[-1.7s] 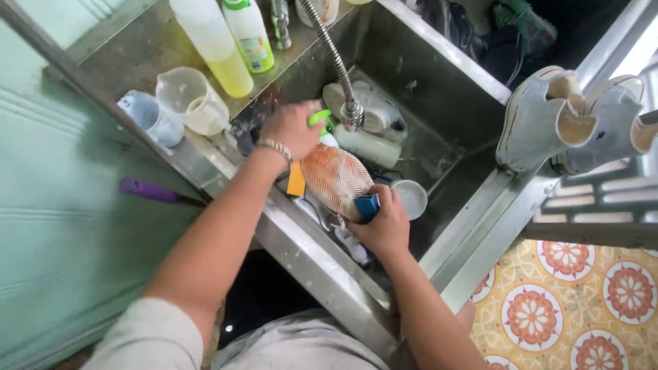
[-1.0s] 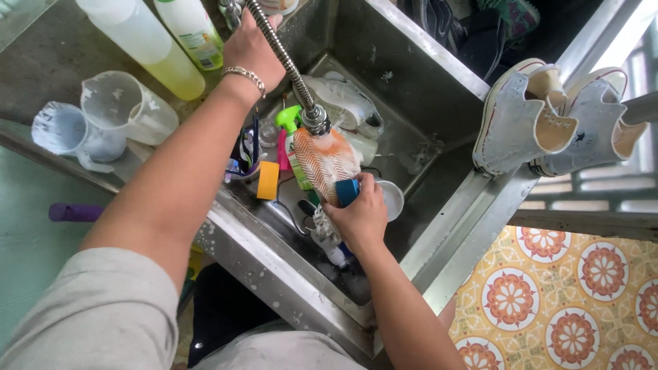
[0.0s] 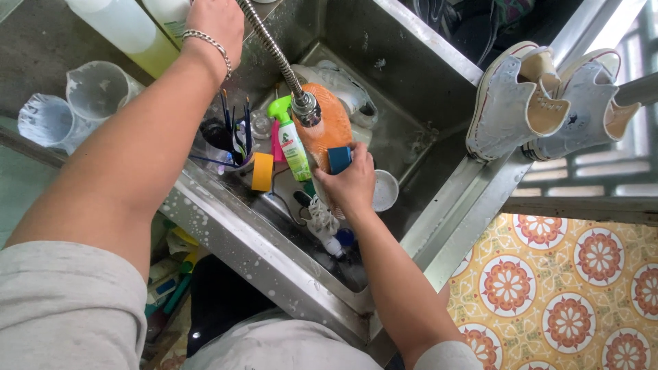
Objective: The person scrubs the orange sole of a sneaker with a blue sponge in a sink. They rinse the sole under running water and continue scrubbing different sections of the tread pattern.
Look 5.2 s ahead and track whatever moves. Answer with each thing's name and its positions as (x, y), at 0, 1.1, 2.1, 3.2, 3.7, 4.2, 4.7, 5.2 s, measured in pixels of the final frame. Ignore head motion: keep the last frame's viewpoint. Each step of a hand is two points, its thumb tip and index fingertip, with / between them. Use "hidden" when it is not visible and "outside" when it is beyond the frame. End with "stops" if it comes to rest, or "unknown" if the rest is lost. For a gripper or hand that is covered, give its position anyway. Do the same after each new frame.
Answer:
white sneaker with orange sole: (325, 128) (313, 224) (308, 259) (283, 287) (274, 288) (273, 285) stops
blue scrubbing sponge: (339, 159) (356, 257) (349, 271) (349, 268) (334, 271) (337, 259) (336, 261) (337, 265)
left hand: (232, 42)/(221, 33) (315, 212)/(319, 181) (319, 253)/(325, 223) (289, 273)/(285, 240) (279, 280)/(275, 239) (278, 279)/(274, 239) (271, 274)/(270, 231) (272, 277)/(271, 236)
right hand: (317, 172)/(349, 146) (330, 260)/(368, 221) (347, 264)/(367, 238) (344, 264)/(356, 227) (330, 264)/(343, 237) (335, 249)/(349, 226) (331, 256)/(342, 227) (333, 259)/(345, 230)

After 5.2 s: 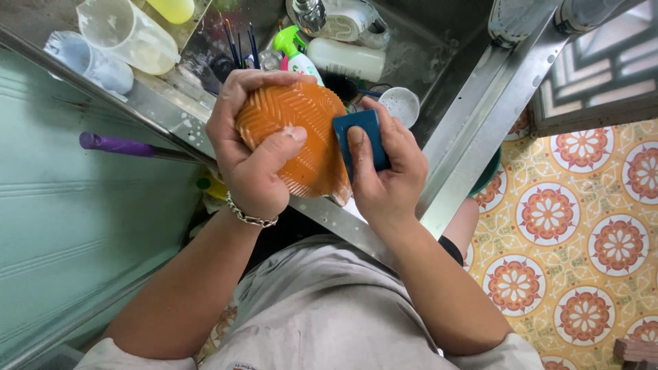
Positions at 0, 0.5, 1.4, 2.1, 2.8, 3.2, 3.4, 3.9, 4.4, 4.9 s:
white sneaker with orange sole: (295, 138) (296, 140) (303, 132) (302, 128) (316, 144) (316, 149) (313, 138) (316, 128) stops
blue scrubbing sponge: (361, 141) (360, 125) (371, 104) (363, 141) (369, 145) (369, 150) (368, 154) (352, 180) stops
left hand: (296, 133)/(288, 87) (301, 138)/(294, 88) (302, 127)/(294, 83) (302, 125)/(292, 74) (323, 149)/(308, 103) (324, 157)/(310, 109) (320, 138)/(308, 94) (312, 106)/(307, 79) (301, 104)/(307, 80) (304, 106)/(310, 82)
right hand: (355, 132)/(364, 105) (356, 116)/(366, 92) (369, 86)/(370, 59) (357, 131)/(361, 111) (362, 139)/(366, 124) (364, 146)/(366, 127) (364, 148)/(365, 127) (343, 173)/(352, 140) (344, 167)/(350, 137) (343, 169)/(353, 142)

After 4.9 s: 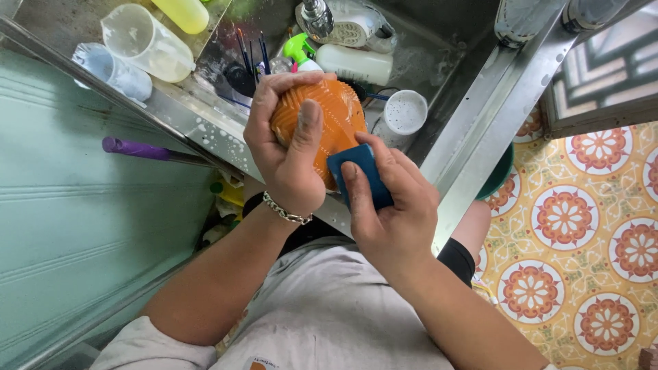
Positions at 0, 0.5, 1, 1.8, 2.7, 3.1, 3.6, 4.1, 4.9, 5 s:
white sneaker with orange sole: (321, 127) (321, 125) (319, 125) (289, 170) (279, 166) (276, 167) (277, 166) (275, 165) (299, 182) (295, 177)
blue scrubbing sponge: (358, 176) (373, 175) (359, 177) (360, 161) (368, 131) (358, 161) (351, 156) (350, 155) (390, 145) (404, 144)
left hand: (309, 105)/(315, 83) (304, 88)/(313, 70) (305, 95)/(312, 75) (282, 169)/(259, 138) (253, 172)/(238, 137) (251, 175)/(232, 143) (258, 184)/(241, 143) (254, 179)/(237, 144) (278, 204)/(257, 171) (265, 191)/(243, 160)
right hand: (348, 167)/(358, 140) (368, 166)/(365, 149) (352, 168)/(356, 140) (353, 154)/(356, 130) (363, 122)/(371, 101) (348, 155)/(355, 129) (342, 148)/(351, 126) (341, 149)/(346, 124) (385, 129)/(380, 133) (400, 128)/(394, 137)

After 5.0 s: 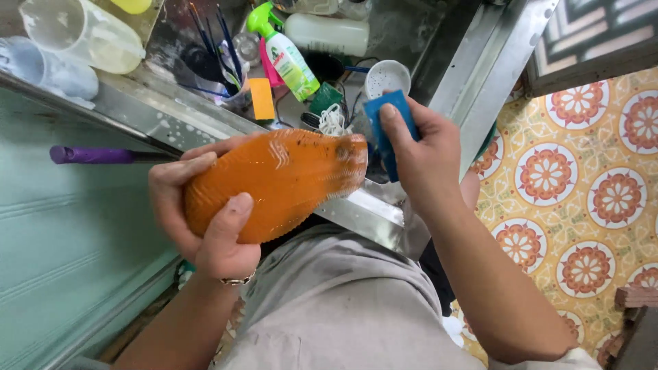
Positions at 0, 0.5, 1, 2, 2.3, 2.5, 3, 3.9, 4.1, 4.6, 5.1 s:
white sneaker with orange sole: (275, 182) (258, 182) (278, 197) (261, 176) (260, 178) (269, 183) (277, 184) (270, 183) (266, 179) (276, 193) (276, 193)
blue scrubbing sponge: (391, 125) (350, 160) (350, 124) (364, 141) (350, 165) (353, 165) (350, 164) (347, 154) (341, 146) (346, 132) (355, 157)
left hand: (241, 203)/(212, 169) (226, 200)/(191, 171) (263, 218)/(233, 190) (226, 193)/(192, 166) (230, 197)/(198, 169) (243, 202)/(212, 179) (255, 205)/(221, 182) (245, 202)/(214, 173) (243, 200)/(210, 167) (262, 216)/(229, 190) (259, 213)/(227, 191)
right hand: (386, 109)/(379, 118) (339, 156)/(343, 129) (341, 112)/(341, 89) (355, 135)/(362, 109) (342, 160)/(344, 135) (344, 160)/(342, 139) (343, 159)/(347, 137) (338, 148)/(344, 123) (332, 140)/(339, 115) (331, 129)/(342, 102) (345, 151)/(349, 125)

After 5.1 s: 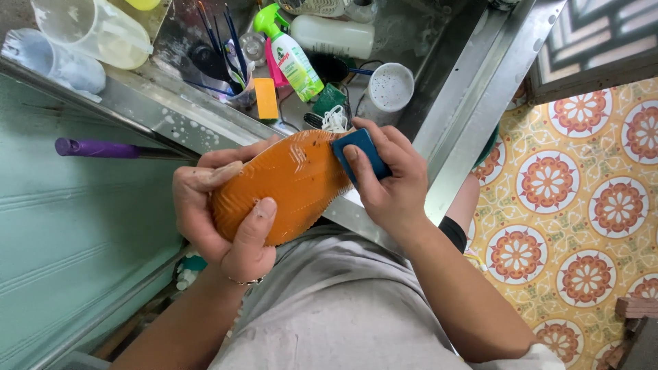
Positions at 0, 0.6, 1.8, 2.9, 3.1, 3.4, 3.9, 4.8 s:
white sneaker with orange sole: (281, 186) (287, 189) (283, 186) (273, 184) (274, 184) (276, 187) (271, 182) (266, 161)
blue scrubbing sponge: (359, 155) (357, 154) (353, 156) (346, 161) (343, 155) (347, 152) (341, 154) (344, 124)
left hand: (263, 205)/(232, 182) (276, 209)/(249, 185) (272, 205)/(236, 181) (255, 199)/(224, 177) (259, 196)/(229, 171) (265, 199)/(236, 173) (256, 193)/(227, 164) (243, 141)/(225, 117)
right hand: (349, 148)/(354, 123) (345, 147)/(353, 121) (340, 153)/(351, 122) (335, 157)/(341, 129) (333, 151)/(340, 119) (335, 145)/(342, 117) (332, 150)/(342, 116) (333, 130)/(340, 90)

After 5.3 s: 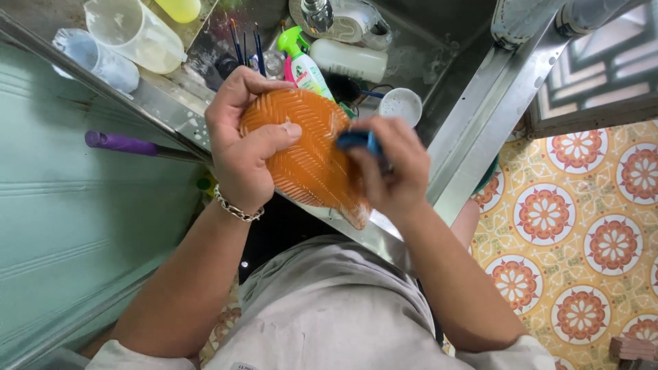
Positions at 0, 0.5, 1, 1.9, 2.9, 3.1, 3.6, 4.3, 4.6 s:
white sneaker with orange sole: (302, 151) (304, 152) (301, 153) (294, 156) (312, 169) (317, 174) (318, 175) (299, 176) (260, 177)
blue scrubbing sponge: (362, 147) (362, 137) (360, 145) (353, 158) (380, 185) (376, 188) (371, 195) (398, 150) (402, 109)
left hand: (292, 126)/(278, 106) (295, 132)/(280, 109) (295, 137)/(281, 112) (284, 140)/(269, 119) (304, 172)/(282, 143) (316, 177)/(291, 148) (311, 182)/(287, 152) (270, 174)/(238, 151) (211, 193)/(175, 162)
right hand: (353, 151)/(358, 123) (357, 138)/(363, 116) (355, 145)/(361, 124) (346, 156)/(349, 139) (366, 180)/(373, 155) (361, 183)/(366, 159) (359, 188)/(366, 168) (394, 138)/(397, 124) (389, 120)/(417, 99)

